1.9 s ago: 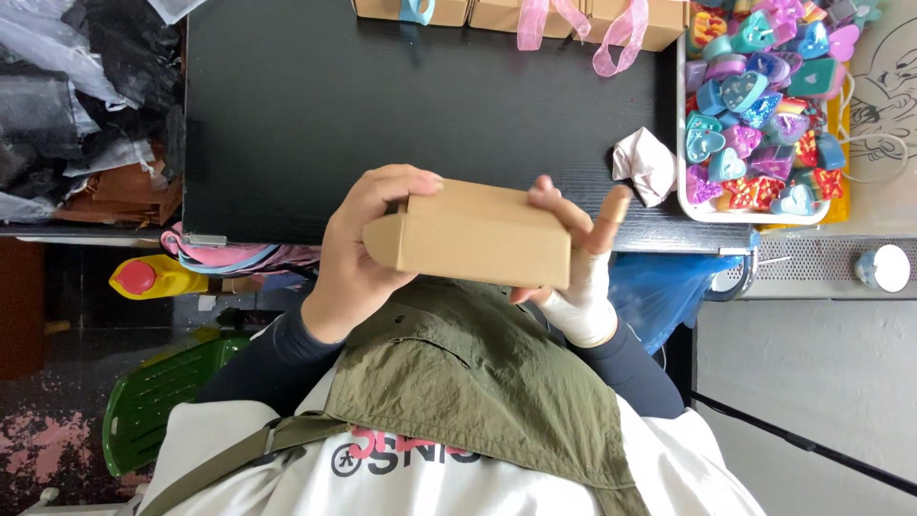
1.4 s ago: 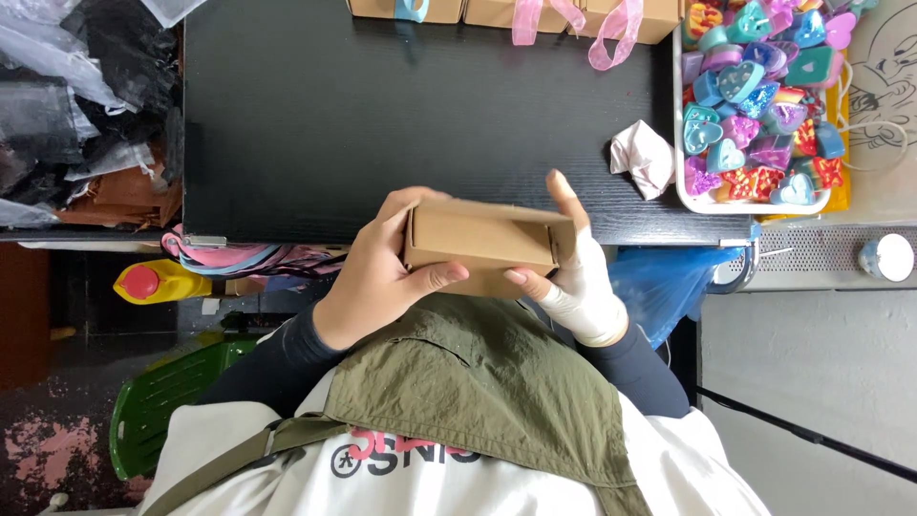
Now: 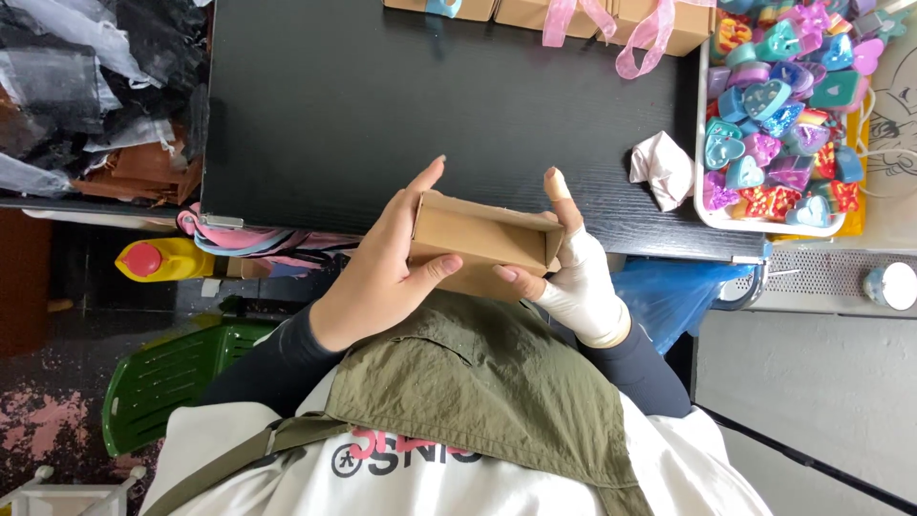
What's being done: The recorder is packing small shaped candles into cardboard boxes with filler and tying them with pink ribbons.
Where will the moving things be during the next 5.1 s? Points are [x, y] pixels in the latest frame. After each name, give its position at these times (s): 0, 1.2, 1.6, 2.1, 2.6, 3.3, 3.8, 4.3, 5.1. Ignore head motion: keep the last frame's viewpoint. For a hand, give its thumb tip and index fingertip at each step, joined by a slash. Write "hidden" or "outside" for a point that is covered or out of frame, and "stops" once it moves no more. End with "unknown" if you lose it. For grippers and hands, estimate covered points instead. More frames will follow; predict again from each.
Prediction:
brown cardboard box: [483, 247] [498, 144] stops
sheer pink ribbon: hidden hidden hidden [200, 227] [230, 262] [242, 238] [248, 266] [447, 257] [385, 237]
left hand: [461, 259]/[443, 173] [222, 236]/[196, 249] [205, 235]/[196, 240] [177, 207]/[169, 228] [205, 279]/[186, 283] [237, 248]/[224, 233] [371, 309]/[352, 302] [423, 263]/[417, 256] [260, 241]/[265, 224]
right hand: [502, 277]/[553, 178] [488, 222]/[494, 200] [489, 221]/[493, 200] [489, 220]/[493, 199] [492, 219]/[497, 199] [497, 215]/[504, 193] [476, 258]/[479, 230] [481, 289]/[473, 233] [651, 260]/[669, 210]

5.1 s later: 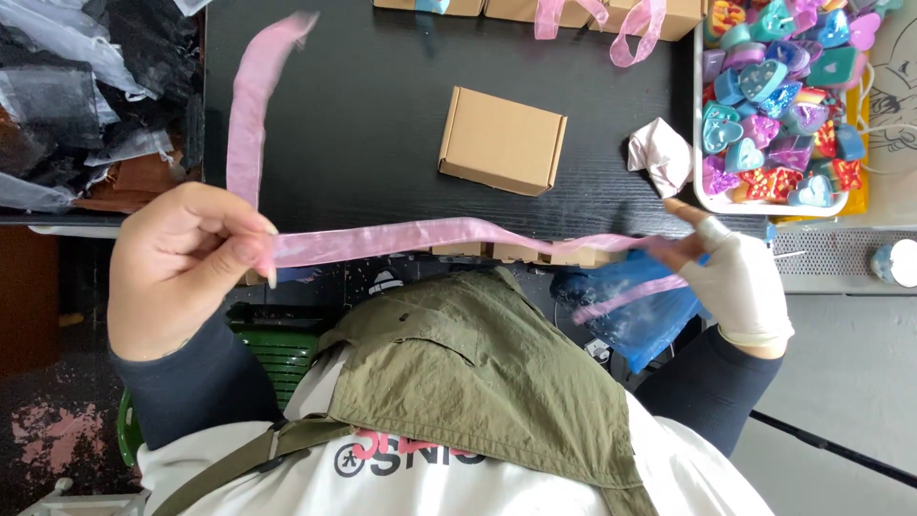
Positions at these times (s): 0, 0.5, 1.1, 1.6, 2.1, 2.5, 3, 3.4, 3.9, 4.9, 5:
brown cardboard box: [502, 140] [505, 137] [487, 153] [507, 227] [472, 221] [467, 221] [464, 198] [473, 203] stops
sheer pink ribbon: [387, 236] [406, 304] [498, 287] [493, 330] [540, 295] [529, 244] [558, 206] [542, 212] [562, 210] [572, 231] [564, 233]
left hand: [262, 246]/[267, 229] [355, 294]/[378, 304] [462, 180]/[480, 169] [490, 222]/[498, 170] [450, 208]/[477, 165] [447, 209]/[466, 160] [456, 202]/[403, 115] [467, 197]/[464, 88] [541, 278]/[566, 142] [518, 270]/[516, 197] [528, 263]/[519, 191]
right hand: [657, 249]/[674, 198] [525, 195]/[565, 95] [479, 233]/[559, 176] [563, 204]/[514, 164] [550, 245]/[521, 232] [552, 239]/[539, 262] [629, 191]/[626, 207] [571, 238]/[584, 171] [608, 160]/[574, 155] [722, 264]/[737, 157] [685, 296]/[705, 175]

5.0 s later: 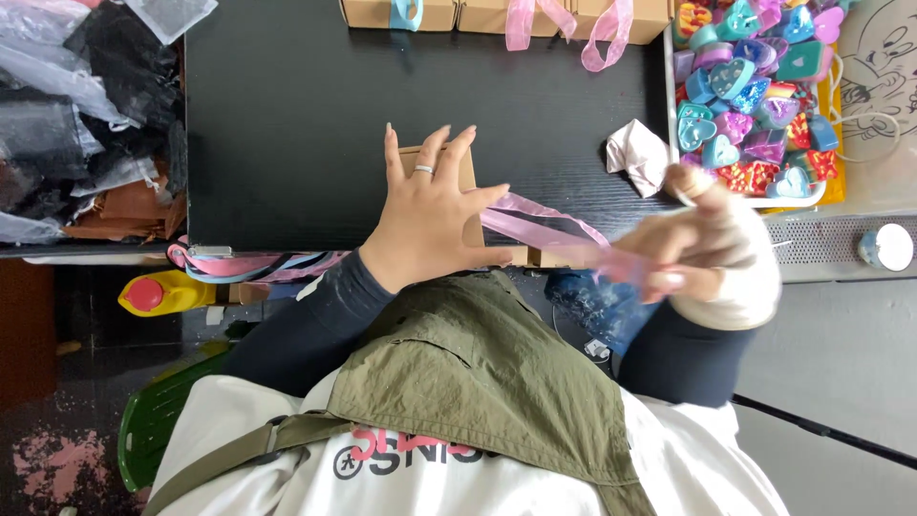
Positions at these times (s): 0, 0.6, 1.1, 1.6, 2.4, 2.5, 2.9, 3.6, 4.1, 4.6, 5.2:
brown cardboard box: [440, 205] [433, 205] [476, 216] [493, 218] [505, 233] [516, 227] [532, 233] [607, 169] [603, 179] [474, 226] [461, 206]
sheer pink ribbon: [545, 229] [462, 248] [480, 212] [489, 223] [505, 238] [520, 234] [541, 239] [567, 183] [567, 194] [485, 237] [473, 207]
left hand: [514, 262]/[501, 191] [474, 204]/[478, 132] [479, 192]/[460, 121] [468, 209]/[464, 141] [437, 211]/[444, 158] [430, 211]/[442, 163] [422, 233]/[429, 241] [501, 248]/[516, 255] [486, 255]/[498, 249] [461, 235]/[440, 173] [452, 208]/[414, 128]
right hand: [661, 282]/[669, 163] [488, 183]/[487, 154] [507, 154]/[514, 109] [526, 238]/[550, 191] [547, 242]/[610, 182] [563, 239]/[617, 182] [588, 243]/[616, 177] [606, 199]/[561, 173] [579, 212]/[578, 177] [525, 232]/[597, 156] [523, 204]/[519, 151]

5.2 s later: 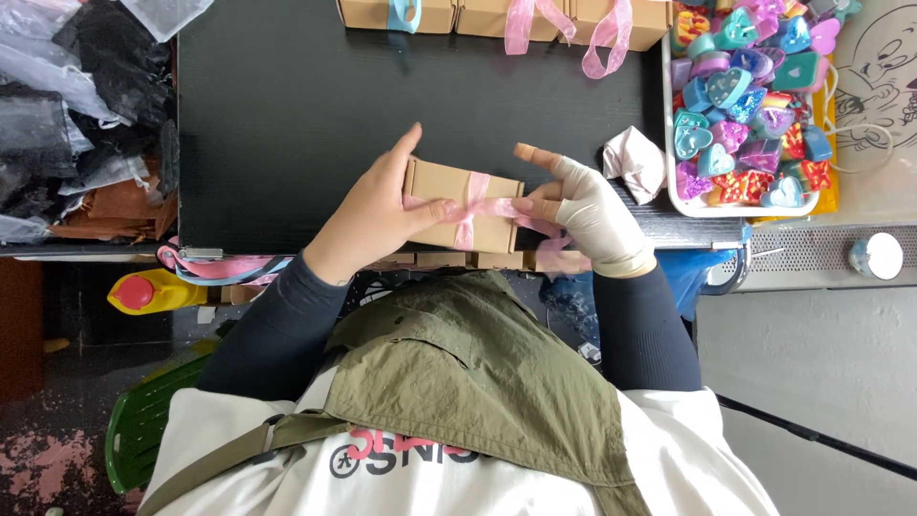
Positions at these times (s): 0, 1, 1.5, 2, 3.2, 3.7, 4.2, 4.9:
brown cardboard box: [461, 206] [458, 196] [458, 196] [458, 196] [481, 185] [484, 183] [482, 170] [473, 194]
sheer pink ribbon: [473, 208] [472, 193] [461, 191] [472, 184] [484, 181] [487, 176] [483, 171] [467, 208]
left hand: [452, 208]/[415, 128] [499, 262]/[495, 228] [353, 105]/[345, 86] [474, 204]/[462, 185] [481, 194]/[467, 197] [485, 189]/[471, 194] [478, 169]/[462, 181] [464, 242]/[469, 177]
right hand: [522, 205]/[520, 153] [509, 194]/[505, 147] [508, 192]/[505, 149] [516, 194]/[509, 153] [487, 234]/[496, 216] [480, 220]/[498, 203] [492, 261]/[522, 199] [506, 262]/[511, 246]

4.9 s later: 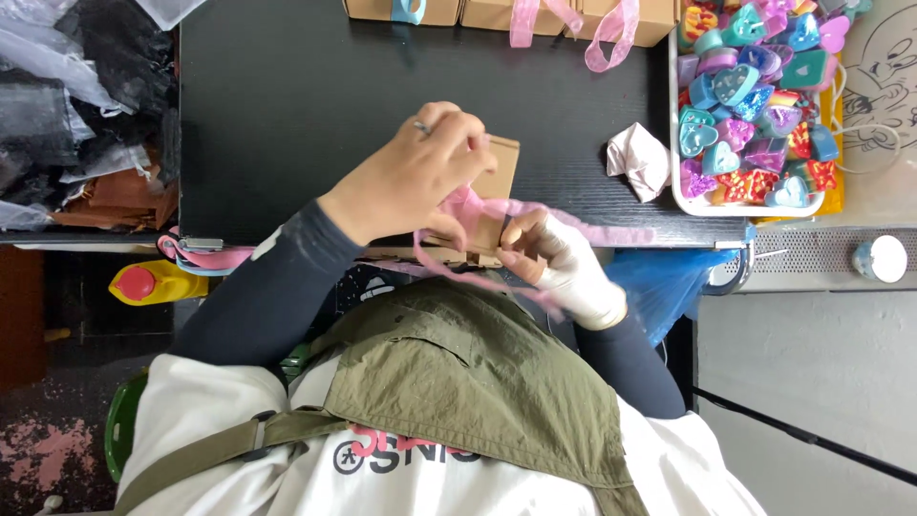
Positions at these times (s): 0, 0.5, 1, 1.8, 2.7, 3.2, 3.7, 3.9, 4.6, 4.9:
brown cardboard box: [477, 193] [464, 188] [475, 194] [471, 205] [471, 205] [471, 205] [471, 205] [476, 215] [471, 220] [481, 222]
sheer pink ribbon: [470, 208] [460, 198] [471, 203] [461, 224] [477, 227] [483, 224] [476, 223] [476, 230] [475, 234] [483, 237]
left hand: [467, 242]/[473, 176] [425, 220]/[405, 222] [400, 212]/[391, 214] [448, 240]/[470, 222] [472, 226]/[451, 222] [471, 228]/[484, 218] [458, 216]/[474, 200] [467, 220]/[480, 219] [473, 228]/[483, 234] [481, 232]/[488, 237]
right hand: [508, 262]/[513, 247] [481, 207]/[511, 161] [521, 196]/[527, 168] [508, 227]/[502, 223] [523, 209]/[529, 206] [511, 188]/[523, 133] [489, 247]/[521, 211] [505, 234]/[542, 200] [507, 219]/[546, 218] [492, 226]/[530, 225]

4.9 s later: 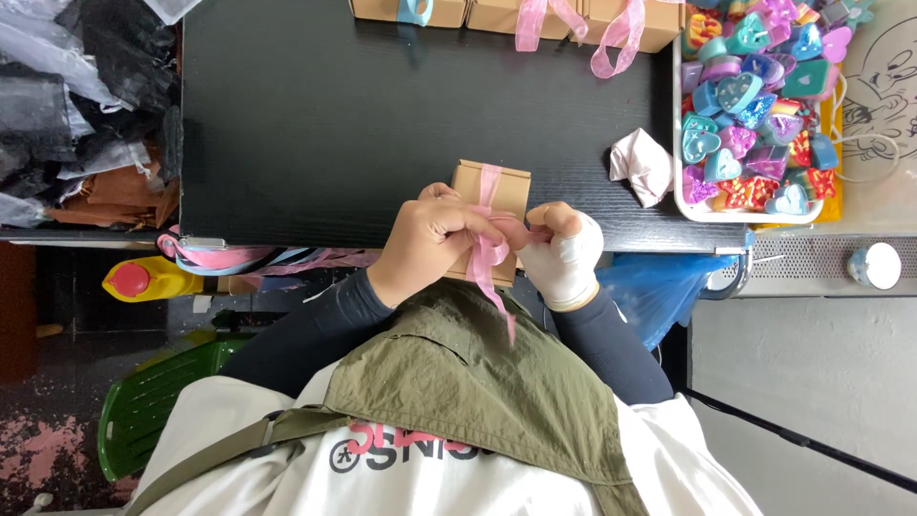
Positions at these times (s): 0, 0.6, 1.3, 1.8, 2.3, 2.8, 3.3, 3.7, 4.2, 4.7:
brown cardboard box: [486, 222] [493, 220] [515, 203] [402, 187] outside outside stops
sheer pink ribbon: [487, 236] [493, 226] [513, 216] [412, 184] outside outside stops
light gray organza pouch: [170, 9] [170, 9] [170, 9] [170, 9] [170, 9] [170, 9] [170, 9] [91, 62] [138, 51] [138, 51]
left hand: [485, 232]/[493, 237] [475, 221]/[456, 194] [451, 239]/[432, 229] [420, 237]/[435, 202] [354, 102]/outside outside [185, 46]/[117, 32] [177, 74]/[160, 97] [331, 107]/[308, 91] [457, 168]/[448, 171]
right hand: [496, 226]/[534, 226] [522, 221]/[559, 202] [567, 196]/[596, 191] [559, 194]/[579, 165] [569, 209]/[577, 201] [568, 216]/[578, 208] [563, 213]/[573, 204] [560, 211]/[569, 201] [601, 265]/[619, 263] [531, 256]/[585, 237]

